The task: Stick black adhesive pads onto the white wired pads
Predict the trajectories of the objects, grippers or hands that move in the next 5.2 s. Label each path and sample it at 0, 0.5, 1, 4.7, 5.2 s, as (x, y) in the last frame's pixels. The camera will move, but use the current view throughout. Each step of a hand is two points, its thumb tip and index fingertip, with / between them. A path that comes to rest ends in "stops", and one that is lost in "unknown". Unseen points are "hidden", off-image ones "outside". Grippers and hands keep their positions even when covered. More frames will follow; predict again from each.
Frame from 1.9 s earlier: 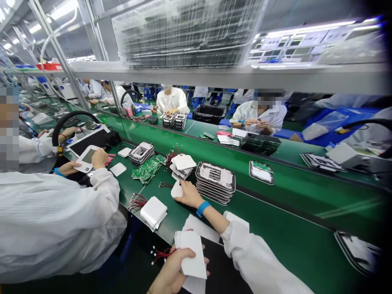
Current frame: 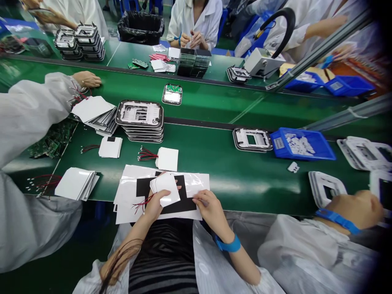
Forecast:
stack of white wired pads: (165, 189) (165, 195) (135, 211) hidden (126, 211)
white wired pad: hidden hidden (145, 212) hidden (135, 213)
black adhesive pad: hidden (225, 188) (159, 205) (135, 202) (136, 198)
left hand: (171, 191)/(167, 172) (170, 199)/(173, 175) (139, 220)/(144, 174) unknown
right hand: (195, 198)/(192, 201) (224, 190)/(227, 190) (161, 194)/(155, 207) (143, 198)/(137, 184) (135, 194)/(137, 183)

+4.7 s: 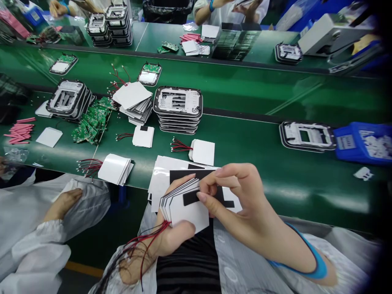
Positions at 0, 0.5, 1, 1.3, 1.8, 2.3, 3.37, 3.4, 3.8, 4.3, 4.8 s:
stack of white wired pads: hidden (185, 207) (161, 184) (156, 188) (147, 192) (154, 192) (205, 186) (205, 186) (204, 186) (222, 202) (203, 203)
white wired pad: hidden (188, 208) (188, 168) (145, 141) (143, 140) (140, 137) (144, 136) stops
white wired pad: hidden hidden hidden hidden hidden hidden hidden hidden hidden (224, 203) (205, 205)
black adhesive pad: (192, 198) (190, 194) (190, 155) (147, 129) stops
black adhesive pad: hidden hidden hidden hidden hidden hidden hidden hidden (237, 214) (272, 207) (213, 197)
right hand: (207, 195)/(210, 181) (195, 190)/(202, 179) (184, 150)/(184, 157) (140, 128)/(144, 129) (140, 129)/(143, 124) (138, 131)/(140, 128) (236, 205)/(233, 209) (236, 206)/(233, 209) (247, 212)/(251, 222) (272, 203)/(281, 206) (222, 189)/(242, 164)

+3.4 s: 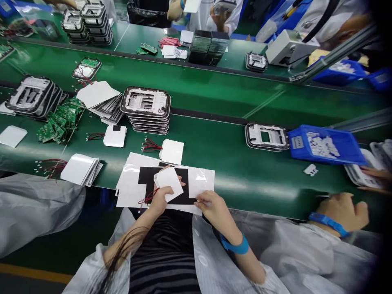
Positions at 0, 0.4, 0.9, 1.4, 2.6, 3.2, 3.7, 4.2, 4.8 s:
stack of white wired pads: (168, 183) (168, 183) (163, 195) (144, 197) (135, 195) (136, 195) (136, 194) (137, 193) (127, 179)
white wired pad: hidden hidden (164, 196) (143, 198) (134, 196) (135, 196) (135, 195) (137, 194) (143, 175)
black adhesive pad: hidden (194, 208) (197, 197) (144, 190) (137, 185) (136, 184) (138, 184) (138, 184) (146, 162)
left hand: (173, 192)/(173, 170) (173, 191)/(172, 168) (164, 214)/(181, 174) (140, 221)/(158, 170) (132, 220)/(152, 168) (133, 221)/(153, 168) (134, 219)/(153, 169) (136, 214)/(153, 169) (138, 178)/(140, 158)
right hand: (198, 201)/(195, 204) (203, 205)/(204, 214) (197, 193)/(200, 195) (152, 182)/(166, 159) (140, 176)/(161, 163) (140, 175)/(158, 168) (143, 176)/(154, 177) (146, 177)/(158, 169) (144, 157)/(145, 163)

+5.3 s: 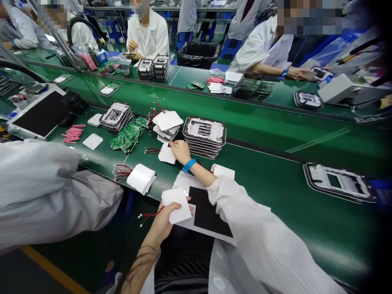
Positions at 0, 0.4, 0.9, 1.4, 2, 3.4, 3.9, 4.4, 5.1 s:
stack of white wired pads: (176, 205) (170, 205) (171, 204) (189, 205) (225, 200) (235, 210) (229, 211) (221, 212) (225, 209)
white wired pad: hidden hidden hidden hidden hidden (233, 213) (227, 215) (221, 217) (223, 215)
black adhesive pad: hidden hidden hidden hidden (240, 199) (270, 210) (236, 207) (231, 204) (231, 203)
left hand: (181, 204)/(179, 187) (175, 205)/(175, 190) (178, 203)/(176, 189) (197, 208)/(195, 193) (230, 207)/(234, 192) (246, 223)/(236, 202) unknown
right hand: (168, 143)/(171, 144) (167, 146)/(169, 148) (163, 163)/(168, 147) (232, 184)/(228, 182) (244, 203)/(238, 202) (276, 208)/(283, 210) (246, 202)/(270, 191) (240, 199)/(267, 191) (241, 198)/(270, 195)

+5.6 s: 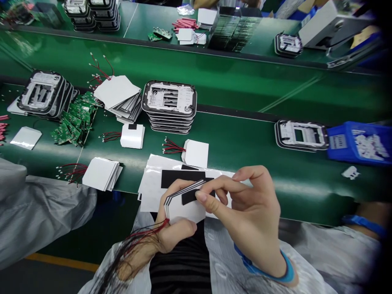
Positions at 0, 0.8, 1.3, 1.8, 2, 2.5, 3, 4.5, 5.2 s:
stack of white wired pads: (185, 204) (162, 188) (128, 187) (135, 190) (139, 190) (151, 189) (196, 181) (212, 199) (209, 205)
white wired pad: (187, 207) (170, 192) (130, 137) (129, 139) (126, 137) (132, 136) stops
black adhesive pad: (190, 196) (168, 177) (129, 125) (130, 126) stops
black adhesive pad: hidden hidden hidden hidden hidden hidden (215, 180) (246, 203) (230, 213)
left hand: (195, 228)/(197, 189) (169, 188)/(166, 176) (128, 180)/(133, 172) (136, 183)/(139, 176) (141, 182)/(143, 175) (154, 187)/(157, 175) (199, 186)/(206, 174) (214, 217)/(223, 188) unknown
right hand: (200, 190)/(237, 185) (164, 175)/(162, 174) (121, 127)/(129, 132) (125, 130)/(130, 127) (119, 138)/(130, 126) (185, 152)/(179, 150) (218, 184)/(211, 179) (241, 196)/(247, 188) (239, 203)/(288, 197)

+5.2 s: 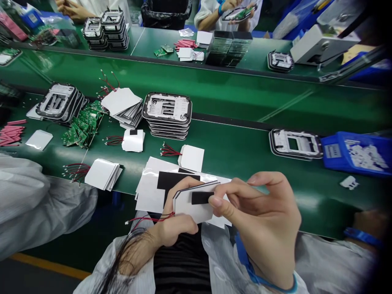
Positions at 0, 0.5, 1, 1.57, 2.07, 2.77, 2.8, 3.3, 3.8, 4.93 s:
stack of white wired pads: (195, 202) (193, 205) (193, 205) (192, 203) (184, 192) (126, 193) (125, 194) (120, 191) (150, 182) (185, 181)
white wired pad: (197, 202) (194, 206) (194, 206) (193, 204) (186, 192) (129, 140) (129, 140) (123, 143) (128, 140) (128, 140)
black adhesive pad: (202, 198) (203, 199) (202, 199) (198, 195) (186, 181) (129, 131) stops
right hand: (214, 194)/(253, 189) (214, 195)/(255, 191) (213, 195)/(253, 193) (209, 192)/(250, 199) (185, 176)/(185, 166) (127, 130)/(131, 127) (127, 130)/(130, 127) (124, 135)/(128, 133) (206, 169)/(203, 167) (212, 197)/(212, 201)

